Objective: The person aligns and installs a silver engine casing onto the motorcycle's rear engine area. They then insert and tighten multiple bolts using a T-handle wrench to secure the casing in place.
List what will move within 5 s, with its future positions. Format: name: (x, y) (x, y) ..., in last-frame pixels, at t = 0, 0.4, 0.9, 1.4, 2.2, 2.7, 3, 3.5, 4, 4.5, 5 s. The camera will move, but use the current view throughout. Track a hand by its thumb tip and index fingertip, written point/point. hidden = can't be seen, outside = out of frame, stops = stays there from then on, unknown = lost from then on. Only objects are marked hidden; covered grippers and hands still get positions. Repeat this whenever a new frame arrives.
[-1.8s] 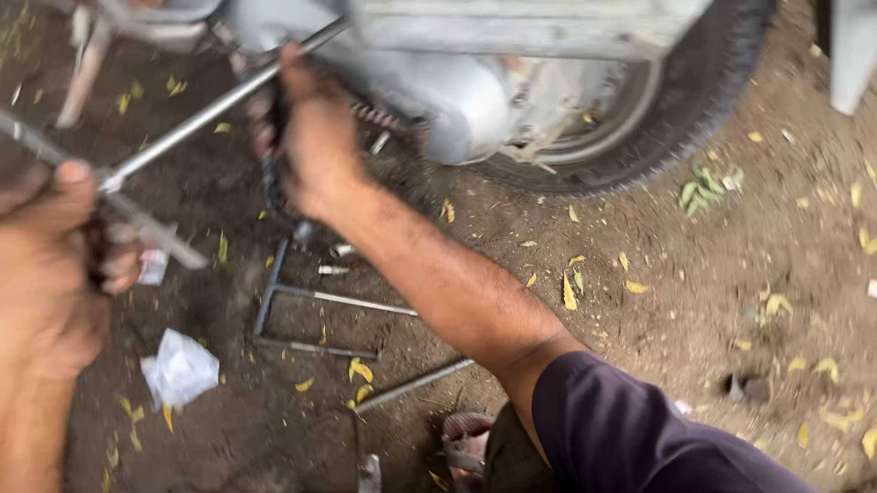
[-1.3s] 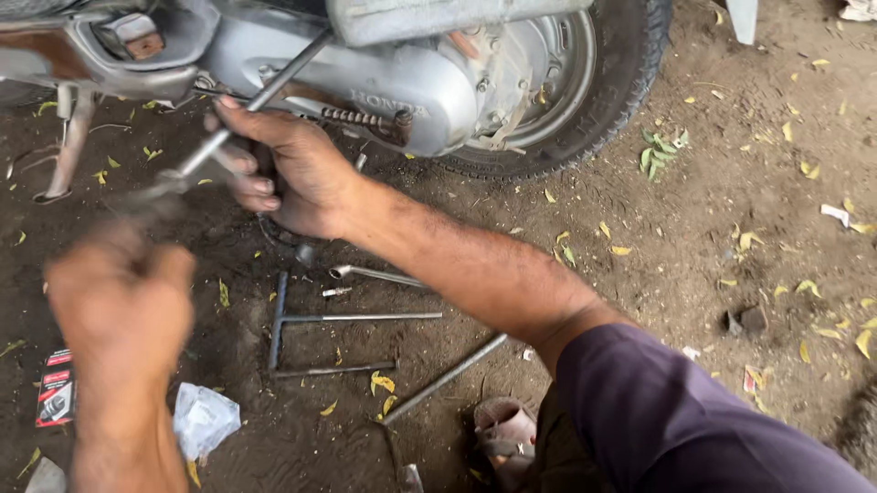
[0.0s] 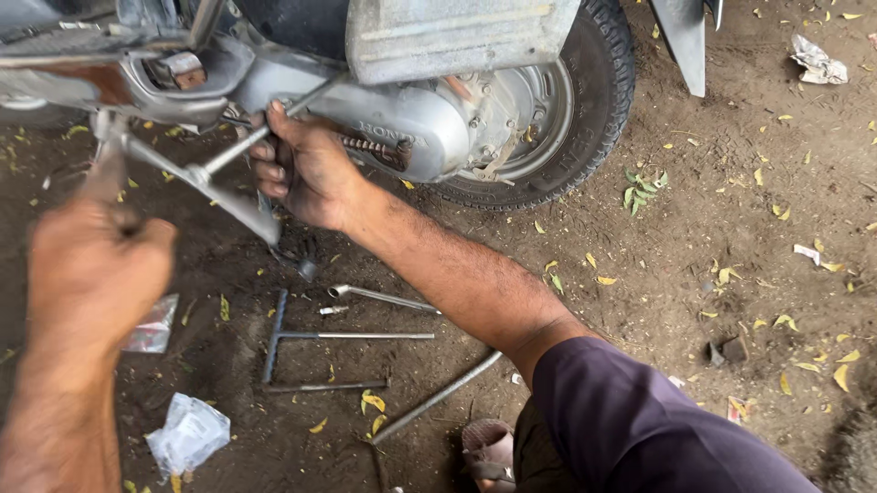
silver T-handle socket wrench: (258, 136) (263, 132) (261, 129) (265, 127) (212, 134) (210, 105) (203, 123) (182, 111) (181, 120) (180, 115) (183, 113)
left hand: (188, 244)/(182, 198) (210, 246)/(216, 193) (199, 240)/(210, 222) (236, 260)/(249, 220) (127, 168)/(176, 206) (173, 177)/(162, 156) (177, 205)/(161, 173) (177, 237)/(203, 188) (183, 186)/(202, 163) (71, 137)/(145, 162) (118, 163)/(100, 169)
right hand: (276, 105)/(257, 130) (286, 98)/(268, 123) (287, 93)/(269, 119) (289, 96)/(270, 119) (226, 101)/(205, 129) (205, 92)/(191, 123) (208, 98)/(196, 116) (195, 88)/(180, 112) (194, 96)/(187, 116) (189, 100)/(177, 117) (194, 83)/(193, 115)

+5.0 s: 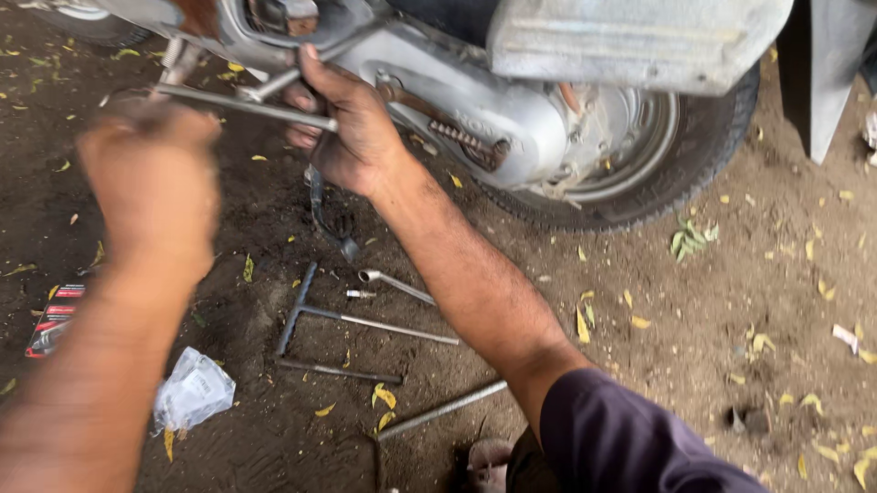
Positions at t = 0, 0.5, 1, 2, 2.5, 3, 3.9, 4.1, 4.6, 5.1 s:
silver T-handle socket wrench: (295, 74) (308, 74) (312, 96) (314, 82) (312, 80) (320, 79) (320, 79) (313, 91) (320, 76) (326, 90)
left hand: (219, 113)/(201, 115) (235, 143)/(222, 124) (264, 143)/(255, 125) (234, 129)/(223, 115) (264, 139)/(238, 124) (270, 155)/(239, 127) (272, 156)/(221, 110) (290, 147)/(251, 107) (291, 156)/(243, 129) (285, 137)/(228, 147)
right hand: (312, 45)/(302, 77) (311, 70)/(304, 96) (318, 66)/(310, 93) (321, 51)/(311, 73) (317, 51)/(305, 74) (319, 58)/(309, 84) (322, 55)/(310, 82) (317, 66)/(303, 88) (322, 50)/(305, 74) (331, 67)/(312, 87)

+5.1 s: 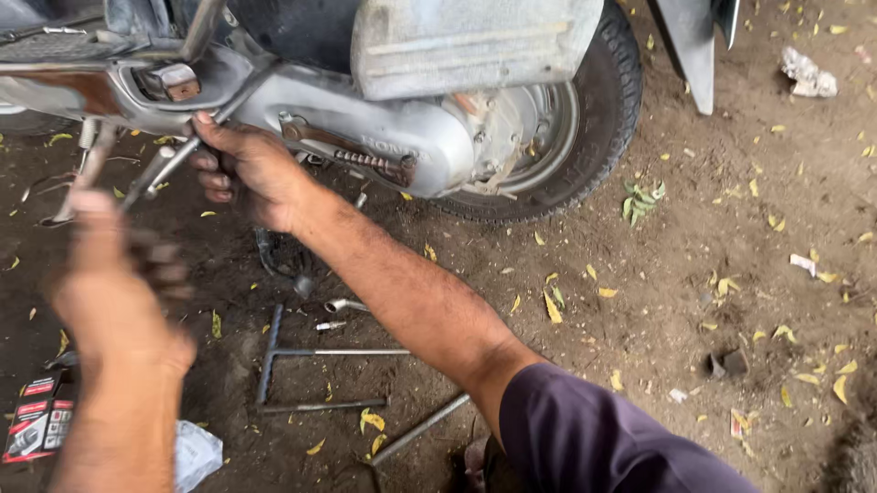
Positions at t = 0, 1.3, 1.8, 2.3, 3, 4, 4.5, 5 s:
silver T-handle socket wrench: (196, 138) (204, 141) (211, 138) (416, 275) (438, 269) (426, 260) (439, 250) (427, 258)
left hand: (152, 192)/(100, 214) (188, 183)/(94, 166) (197, 175)/(110, 113) (392, 358)/(383, 339) (451, 356)/(456, 320) (463, 368)/(457, 325) (430, 351)/(427, 339) (420, 368)/(427, 323)
right hand: (200, 115)/(187, 138) (217, 113)/(215, 136) (235, 96)/(235, 127) (413, 250)/(410, 273) (436, 243)/(428, 271) (426, 244)/(418, 267) (440, 234)/(428, 258) (440, 227)/(429, 253)

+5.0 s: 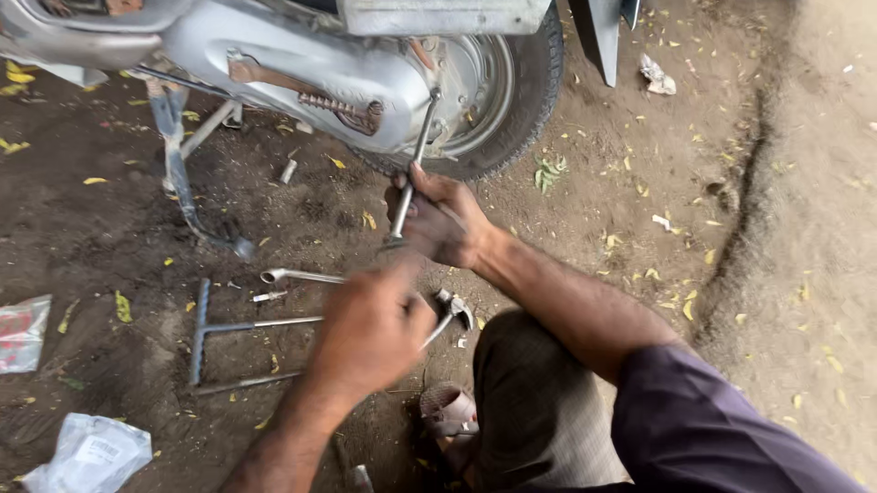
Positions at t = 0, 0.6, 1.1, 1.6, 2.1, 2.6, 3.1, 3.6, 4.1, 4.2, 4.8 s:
silver T-handle socket wrench: (408, 194) (407, 182) (408, 177) (410, 183) (414, 194) (410, 199) (405, 197) (416, 202) (283, 218) (257, 225) (246, 214)
left hand: (408, 299)/(410, 258) (387, 259)/(380, 257) (421, 243)/(427, 206) (417, 283)/(423, 239) (381, 280)/(374, 255) (414, 302)/(425, 259) (420, 236)/(422, 211) (424, 273)/(395, 214) (210, 294)/(158, 259) (216, 291)/(177, 267) (255, 261)/(268, 269)
right hand: (417, 167)/(408, 191) (421, 148)/(409, 169) (410, 176)/(397, 197) (406, 183)/(399, 202) (411, 185)/(403, 206) (410, 181)/(401, 204) (426, 166)/(418, 203) (414, 175)/(410, 194) (280, 197)/(280, 216) (269, 192)/(271, 209) (251, 180)/(257, 204)

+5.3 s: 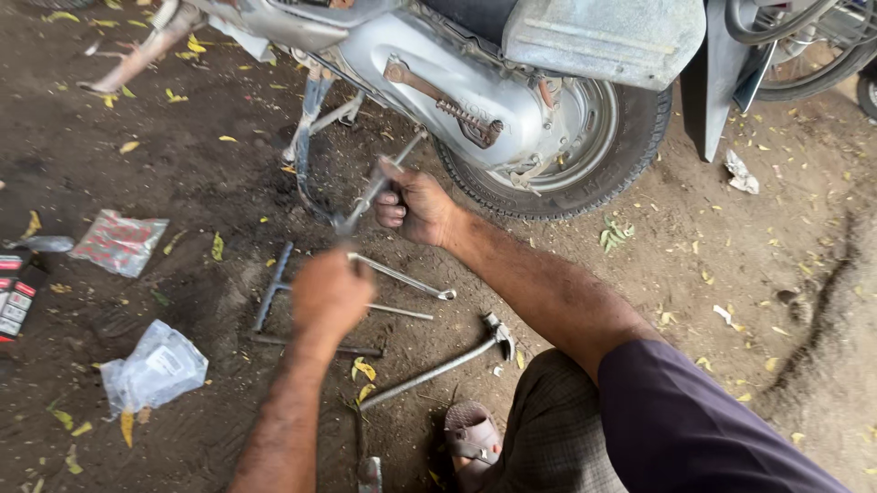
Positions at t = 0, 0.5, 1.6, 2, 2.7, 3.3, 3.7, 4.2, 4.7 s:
silver T-handle socket wrench: (377, 188) (384, 188) (381, 175) (374, 171) (382, 164) (380, 174) (383, 175) (386, 186) (376, 173)
left hand: (373, 267)/(369, 254) (379, 253)/(377, 220) (385, 245)/(388, 213) (386, 245)/(385, 227) (351, 241)/(345, 214) (373, 242)/(365, 219) (367, 235)/(368, 202) (356, 234)/(356, 216) (368, 195)/(353, 185)
right hand: (383, 163)/(384, 185) (381, 175)/(384, 189) (376, 155)/(375, 176) (380, 149)/(382, 167) (382, 152)/(387, 169) (391, 146)/(389, 165) (389, 152)/(388, 169) (394, 158)/(381, 174) (386, 142)/(377, 164)

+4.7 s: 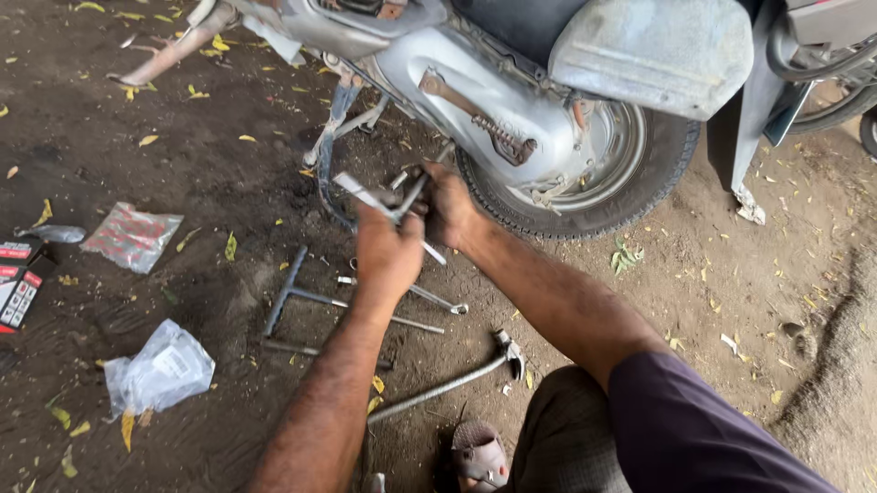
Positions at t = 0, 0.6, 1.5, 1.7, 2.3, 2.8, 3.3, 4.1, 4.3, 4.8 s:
silver T-handle socket wrench: (415, 190) (359, 163) (354, 136) (345, 139) (348, 131) (343, 135) (349, 130) (352, 121) (360, 127) (361, 124)
left hand: (408, 211)/(393, 201) (344, 194)/(342, 191) (328, 223)/(329, 197) (322, 203)/(323, 162) (316, 202)/(329, 158) (312, 195)/(316, 174) (332, 206)/(343, 183) (323, 175)/(327, 153) (361, 206)/(380, 183) (364, 189)/(372, 162)
right hand: (425, 160)/(416, 181) (371, 130)/(368, 152) (348, 130)/(351, 147) (340, 141)/(337, 154) (341, 124)/(339, 140) (346, 121)/(345, 138) (355, 115)/(353, 132) (368, 104)/(359, 119) (376, 108)/(363, 125) (371, 112)/(361, 126)

